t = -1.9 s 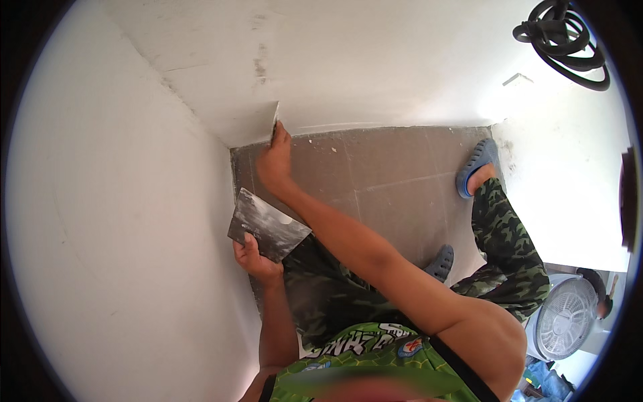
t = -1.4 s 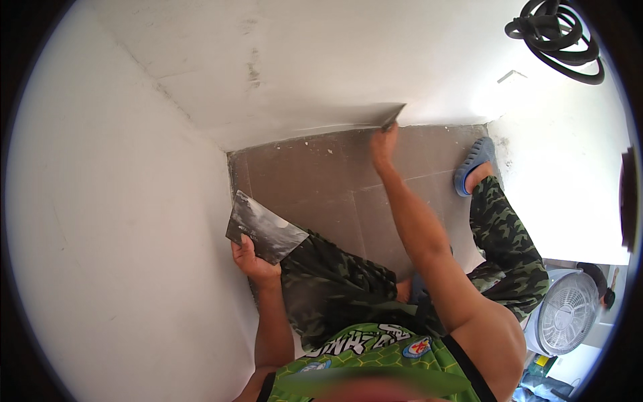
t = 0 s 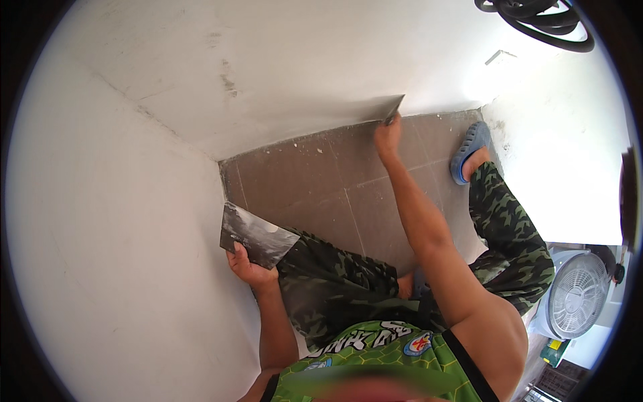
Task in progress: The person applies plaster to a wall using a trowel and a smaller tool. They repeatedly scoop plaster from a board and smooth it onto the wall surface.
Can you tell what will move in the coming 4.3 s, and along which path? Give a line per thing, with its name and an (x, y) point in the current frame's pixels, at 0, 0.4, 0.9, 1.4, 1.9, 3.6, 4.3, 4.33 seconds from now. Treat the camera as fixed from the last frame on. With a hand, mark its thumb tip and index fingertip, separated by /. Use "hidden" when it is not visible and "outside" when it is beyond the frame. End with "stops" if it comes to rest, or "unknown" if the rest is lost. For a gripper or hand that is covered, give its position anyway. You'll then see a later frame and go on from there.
rectangular metal plaster scraper: (256, 236) (258, 234) (256, 234) (257, 235) (257, 236) (281, 171) stops
rectangular metal plaster scraper: (394, 111) (287, 126) (326, 136) (376, 121) (256, 146) (393, 118) (368, 114) (371, 114)
left hand: (236, 246)/(233, 230) (239, 245)/(237, 229) (237, 244)/(236, 229) (238, 245)/(237, 231) (239, 245)/(236, 228) (270, 176)/(268, 173) (266, 176)/(268, 176) (265, 176)/(269, 178)
right hand: (380, 125)/(391, 107) (272, 144)/(293, 123) (302, 143)/(318, 131) (357, 131)/(370, 120) (253, 158)/(264, 138) (383, 130)/(392, 118) (376, 122)/(387, 108) (376, 123)/(387, 109)

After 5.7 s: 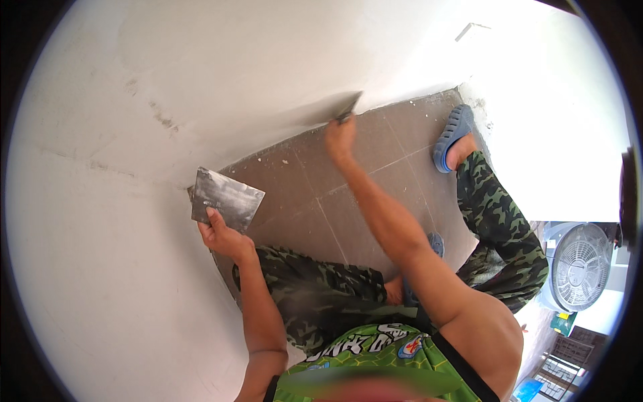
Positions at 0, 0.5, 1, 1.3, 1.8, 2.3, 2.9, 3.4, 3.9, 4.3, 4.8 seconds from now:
rectangular metal plaster scraper: (226, 200) (225, 200) (225, 199) (225, 199) (226, 199) (271, 204) (292, 214) (290, 221) (217, 253) stops
rectangular metal plaster scraper: (349, 108) (375, 97) (385, 92) (347, 111) (380, 98) (317, 198) (386, 242) (350, 203) (275, 155) (264, 141) (236, 135)
left hand: (207, 209)/(214, 210) (208, 210)/(209, 204) (209, 209)/(210, 203) (208, 207)/(211, 203) (207, 208)/(212, 205) (244, 201)/(250, 196) (270, 217)/(270, 210) (276, 243)/(268, 230) (204, 269)/(202, 258) stops
right hand: (331, 120)/(342, 108) (361, 110)/(373, 99) (373, 102)/(384, 92) (343, 128)/(350, 114) (366, 112)/(378, 97) (323, 218)/(309, 185) (394, 259)/(379, 239) (365, 196)/(351, 197) (273, 157)/(269, 154) (260, 143)/(258, 140) (219, 158)/(232, 141)

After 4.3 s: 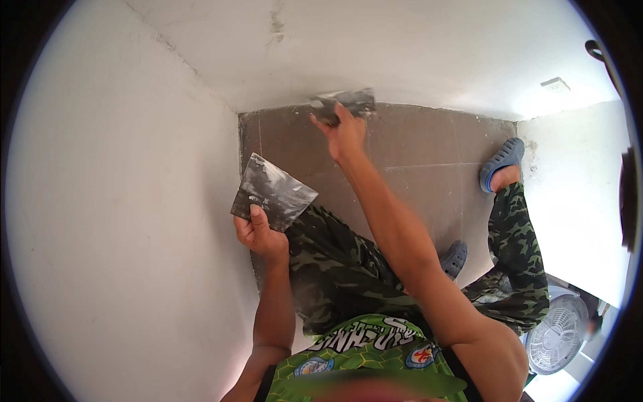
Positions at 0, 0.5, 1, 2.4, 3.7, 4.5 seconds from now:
rectangular metal plaster scraper: (271, 193) (271, 192) (263, 200) stops
rectangular metal plaster scraper: (343, 106) (316, 91) (393, 93) (432, 108) (400, 105) (413, 125)
left hand: (252, 206)/(253, 196) (252, 205)/(253, 195) (242, 209)/(239, 190) (240, 212)/(237, 193) stops
right hand: (340, 106)/(336, 103) (290, 106)/(308, 95) (373, 106)/(389, 96) (411, 112)/(429, 102) (373, 111)/(388, 103) (394, 131)/(400, 122)

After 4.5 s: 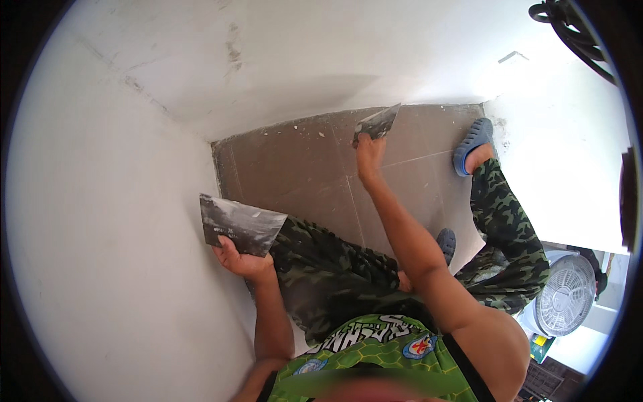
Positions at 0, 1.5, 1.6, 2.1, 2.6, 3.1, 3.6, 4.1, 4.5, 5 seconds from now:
rectangular metal plaster scraper: (240, 225) (246, 223) (278, 211) (359, 199) (397, 178) (450, 200) (468, 168) (423, 161) (449, 176) (471, 223)
rectangular metal plaster scraper: (377, 125) (403, 142) (409, 151) (456, 212) (465, 242) (522, 242) (504, 320) (500, 289) (497, 284) (543, 264)
left hand: (220, 238)/(216, 222) (221, 233)/(218, 221) (251, 219)/(247, 207) (347, 211)/(336, 174) (380, 213)/(374, 180) (436, 242)/(445, 202) (472, 169)/(471, 142) (423, 180)/(416, 147) (445, 194)/(447, 173) (462, 237)/(448, 212)
right hand: (359, 134)/(363, 124) (413, 143)/(403, 143) (407, 169)/(401, 161) (453, 237)/(450, 206) (453, 261)/(467, 231) (532, 247)/(522, 237) (506, 322)/(507, 321) (503, 294)/(502, 289) (498, 291)/(498, 286) (536, 274)/(530, 265)

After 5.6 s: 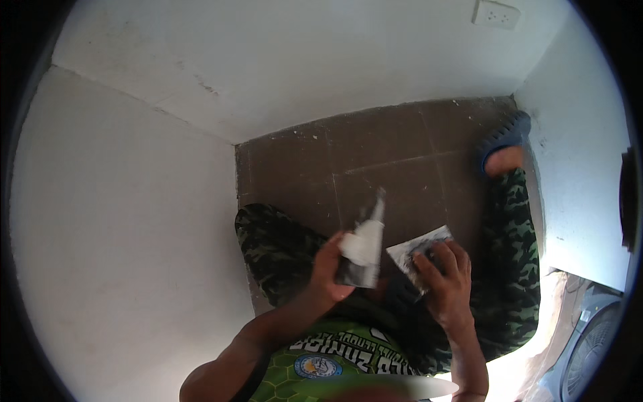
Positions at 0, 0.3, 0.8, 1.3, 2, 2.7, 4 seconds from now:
rectangular metal plaster scraper: (362, 244) (363, 217) (415, 257) (377, 220) (384, 219) (398, 209) (302, 232)
rectangular metal plaster scraper: (420, 258) (447, 239) (445, 247) (474, 232) (460, 238) (462, 235) (423, 196)
left hand: (347, 235)/(355, 224) (333, 214)/(338, 197) (398, 288)/(406, 260) (356, 217)/(361, 209) (359, 208)/(362, 198) (367, 204)/(379, 195) (278, 226)/(288, 218)
right hand: (419, 276)/(422, 256) (467, 257)/(449, 244) (456, 244)/(440, 236) (462, 255)/(475, 234) (452, 257)/(440, 254) (456, 247)/(455, 243) (450, 214)/(447, 193)

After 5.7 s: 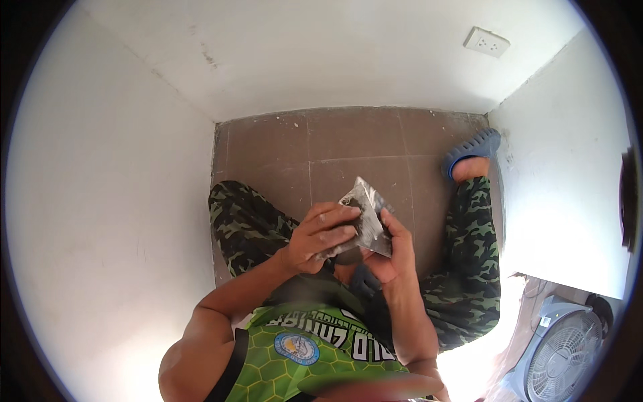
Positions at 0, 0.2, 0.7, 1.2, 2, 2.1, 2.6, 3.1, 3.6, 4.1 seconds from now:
rectangular metal plaster scraper: (344, 229) (341, 216) (318, 221) hidden outside hidden hidden hidden hidden hidden
rectangular metal plaster scraper: (374, 213) (398, 210) (362, 234) (417, 218) (422, 217) stops
left hand: (335, 239)/(345, 221) (327, 224)/(334, 213) (296, 198)/(310, 197) (90, 19)/(89, 19) outside unknown
right hand: (389, 212)/(374, 207) (417, 205)/(404, 197) (365, 262)/(359, 236) (433, 225)/(427, 218) (441, 221)/(439, 212) stops

